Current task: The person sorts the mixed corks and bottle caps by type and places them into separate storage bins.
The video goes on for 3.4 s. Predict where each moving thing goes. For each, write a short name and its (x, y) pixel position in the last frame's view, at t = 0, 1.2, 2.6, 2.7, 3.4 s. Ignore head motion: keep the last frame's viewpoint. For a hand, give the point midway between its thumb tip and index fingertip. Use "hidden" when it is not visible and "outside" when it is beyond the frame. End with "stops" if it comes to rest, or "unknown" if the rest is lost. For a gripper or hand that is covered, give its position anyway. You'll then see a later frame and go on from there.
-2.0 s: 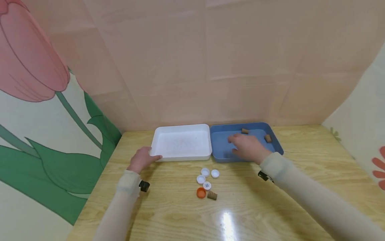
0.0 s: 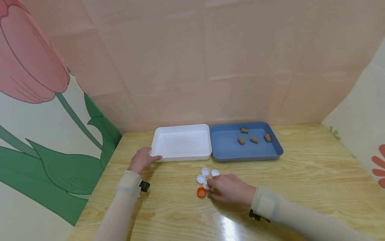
brown cork: (210, 195) (213, 189) (228, 155) (229, 153) (236, 140)
right hand: (218, 194) (221, 192) (232, 158) (233, 156) (241, 143)

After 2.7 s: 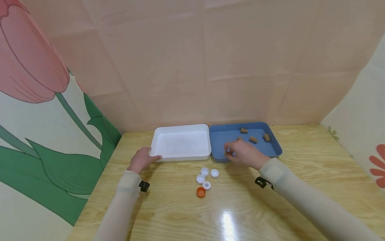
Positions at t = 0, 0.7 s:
brown cork: (229, 153) (235, 140)
right hand: (233, 156) (240, 143)

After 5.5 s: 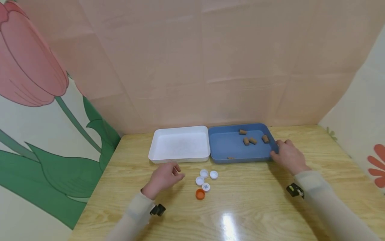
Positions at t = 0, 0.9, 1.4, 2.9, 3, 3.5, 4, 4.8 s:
orange bottle cap: (200, 194) (200, 194) (200, 195) (178, 160) (174, 157) (166, 151) (167, 152) (167, 155)
left hand: (189, 175) (206, 197) (206, 197) (185, 162) (181, 159) (173, 153) stops

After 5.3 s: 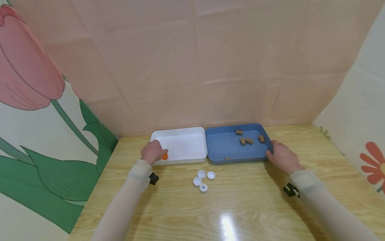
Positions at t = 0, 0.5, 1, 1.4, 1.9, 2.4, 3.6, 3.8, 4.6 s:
white bottle cap: (197, 181) (197, 181) (197, 181) (197, 181) (197, 182) (197, 181) (196, 181) (195, 177) (182, 158)
left hand: (171, 154) (182, 159) (198, 176) (203, 184) (204, 184) (204, 184) (204, 183) (202, 180) (188, 160)

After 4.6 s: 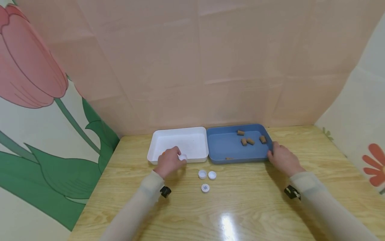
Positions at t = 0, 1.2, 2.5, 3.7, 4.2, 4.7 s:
white bottle cap: (183, 157) (175, 154) hidden (174, 154) stops
left hand: (189, 159) (182, 153) (194, 160) (210, 178) stops

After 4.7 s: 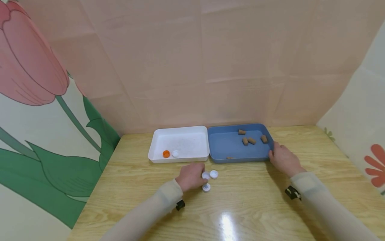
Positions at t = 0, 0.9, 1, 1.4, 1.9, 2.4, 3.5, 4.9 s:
white bottle cap: (206, 175) (202, 172) (202, 171) (199, 163) (191, 152) (187, 150) hidden (185, 155)
left hand: (212, 178) (209, 175) (209, 174) (205, 165) (198, 154) (191, 153) (191, 154) (203, 172)

